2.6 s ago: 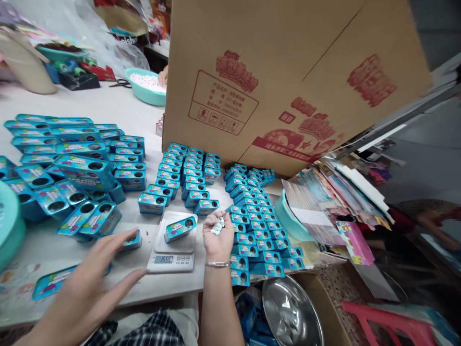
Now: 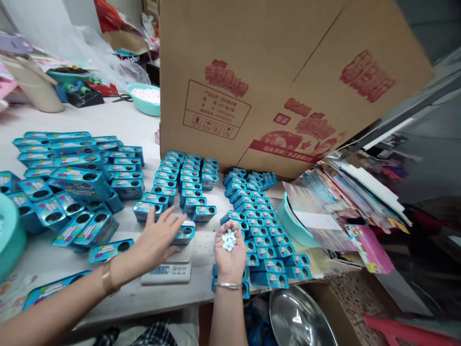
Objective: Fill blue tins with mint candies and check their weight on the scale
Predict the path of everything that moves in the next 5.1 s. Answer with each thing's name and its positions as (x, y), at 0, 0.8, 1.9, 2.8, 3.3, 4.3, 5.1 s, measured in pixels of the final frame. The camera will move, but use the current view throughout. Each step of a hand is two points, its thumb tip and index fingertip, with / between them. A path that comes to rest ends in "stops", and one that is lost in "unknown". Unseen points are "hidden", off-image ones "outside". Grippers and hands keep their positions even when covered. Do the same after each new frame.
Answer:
blue candy tin: (181, 234) (214, 173) (209, 183) stops
blue candy tin: (237, 235) (237, 235) (176, 231) (172, 224) (179, 228) (199, 225) (175, 232)
handful of mint candies: (229, 240) (270, 263) (239, 257) (216, 220) (213, 232) (212, 236) (228, 239)
left hand: (174, 242)/(185, 220) (222, 190)/(226, 182) (168, 230)/(184, 219) (153, 240)/(157, 207) (175, 233)/(180, 223) (192, 229)/(202, 219) (176, 239)/(174, 219)
right hand: (236, 229)/(238, 227) (277, 248)/(281, 251) (245, 238)/(246, 241) (224, 206)/(218, 210) (224, 218)/(220, 221) (221, 223)/(218, 222) (236, 226)/(235, 226)

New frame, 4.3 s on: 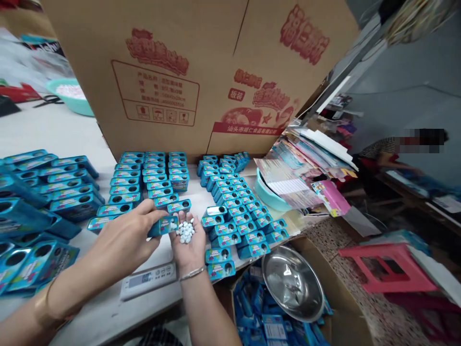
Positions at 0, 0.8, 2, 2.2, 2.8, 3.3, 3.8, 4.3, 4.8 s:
blue candy tin: (163, 226) (144, 240) (143, 242) (143, 242) (143, 242) (143, 242) (143, 242) (144, 241) (188, 181)
handful of mint candies: (186, 232) (202, 229) (172, 226) (171, 227) (173, 228) (190, 225) (204, 224) (210, 227) (246, 235)
left hand: (154, 232)/(167, 218) (144, 247)/(141, 227) (121, 253)/(121, 226) (140, 239)/(146, 226) (159, 228)/(166, 227) (150, 233)/(153, 231) (131, 236)/(131, 221) (140, 244)/(145, 232) (193, 181)/(190, 175)
right hand: (194, 216)/(190, 216) (209, 214)/(206, 215) (182, 209)/(177, 210) (179, 210)/(174, 210) (181, 210)/(178, 212) (199, 210)/(197, 212) (211, 211)/(210, 212) (217, 214)/(218, 213) (251, 221)/(255, 222)

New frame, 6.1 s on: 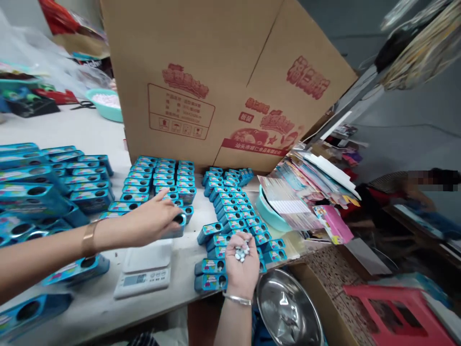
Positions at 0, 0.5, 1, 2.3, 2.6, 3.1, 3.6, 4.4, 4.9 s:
blue candy tin: (171, 224) (145, 236) (145, 236) (145, 236) (145, 236) (155, 229) (196, 197) (190, 200) (190, 200)
blue candy tin: (210, 232) (210, 232) (210, 232) (210, 232) (210, 232) (210, 232) (210, 232) (178, 231) (146, 239)
handful of mint candies: (242, 252) (197, 241) (189, 227) (202, 220) (224, 235) (240, 243) (269, 256) (261, 256) (214, 235)
left hand: (180, 222)/(181, 220) (109, 229)/(109, 194) (68, 262)/(72, 222) (123, 232)/(119, 205) (102, 236)/(102, 210) (161, 230)/(165, 218) (204, 191)/(201, 193) (172, 235)/(186, 223) (77, 221)/(28, 177)
right hand: (248, 235)/(252, 239) (202, 222)/(201, 226) (193, 212)/(193, 216) (203, 205)/(205, 212) (229, 217)/(230, 224) (245, 226)/(246, 232) (273, 242)/(274, 249) (266, 239)/(268, 246) (218, 219)/(220, 226)

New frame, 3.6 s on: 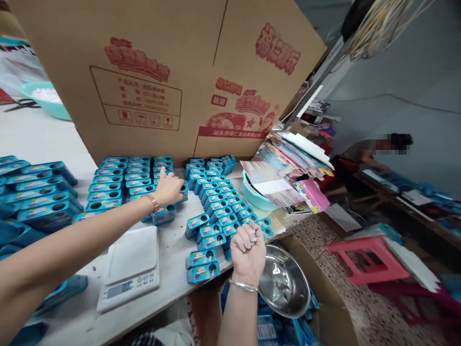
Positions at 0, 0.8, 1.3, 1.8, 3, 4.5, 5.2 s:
blue candy tin: (197, 225) (159, 232) (123, 248) (123, 248) (143, 229) (128, 239) (117, 247)
handful of mint candies: (252, 239) (245, 241) (195, 230) (171, 226) (165, 234) (183, 229) (181, 228)
left hand: (183, 186)/(181, 189) (151, 238)/(165, 223) (9, 250)/outside unknown
right hand: (256, 225)/(257, 232) (249, 224)/(251, 231) (197, 213)/(200, 220) (173, 208)/(174, 214) (174, 218)/(170, 218) (189, 216)/(187, 218) (185, 213)/(184, 217)

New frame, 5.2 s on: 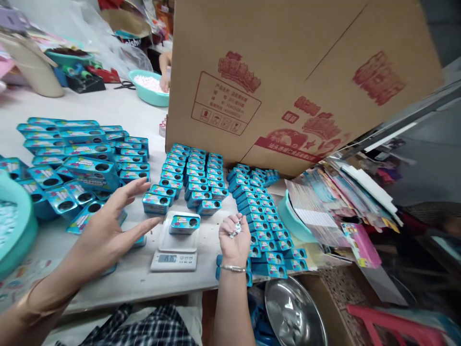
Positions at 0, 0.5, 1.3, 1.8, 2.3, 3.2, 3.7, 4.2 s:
blue candy tin: (184, 224) (184, 224) (228, 198) (226, 202) stops
blue candy tin: (250, 240) (250, 240) (250, 240) (249, 237) (206, 225) (187, 227) (187, 224) (210, 221)
handful of mint candies: (236, 228) (243, 231) (293, 263) (300, 273) (287, 263) (242, 235) (226, 226) (213, 227)
left hand: (160, 219)/(147, 181) (186, 228)/(190, 203) (238, 206)/(245, 198) (254, 241)/(250, 232) (211, 228)/(211, 217) (172, 232)/(168, 194) (185, 232)/(190, 214) (203, 225)/(217, 220)
right hand: (241, 215)/(241, 219) (249, 217)/(249, 221) (303, 249)/(302, 255) (311, 257)/(311, 264) (297, 246)/(299, 253) (249, 219)/(248, 224) (234, 212)/(231, 216) (219, 216)/(216, 215)

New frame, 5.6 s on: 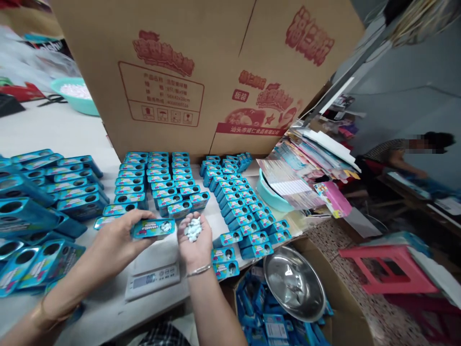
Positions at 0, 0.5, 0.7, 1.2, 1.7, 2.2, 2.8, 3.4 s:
blue candy tin: (153, 229) (147, 236) (147, 236) (147, 236) (147, 236) (147, 236) (156, 232) (205, 205)
handful of mint candies: (193, 229) (204, 225) (200, 222) (192, 219) (184, 224) (189, 229) (225, 226) (274, 245)
left hand: (156, 234)/(157, 218) (135, 244)/(117, 208) (83, 249)/(59, 211) (97, 255)/(92, 223) (169, 232)/(174, 229) (183, 240)/(181, 244) (164, 237)/(163, 220) (215, 210)/(217, 199)
right hand: (200, 214)/(197, 215) (208, 208)/(206, 213) (204, 206)/(202, 210) (197, 200)/(196, 205) (193, 205)/(188, 210) (195, 211)/(192, 216) (233, 212)/(234, 214) (281, 230)/(284, 236)

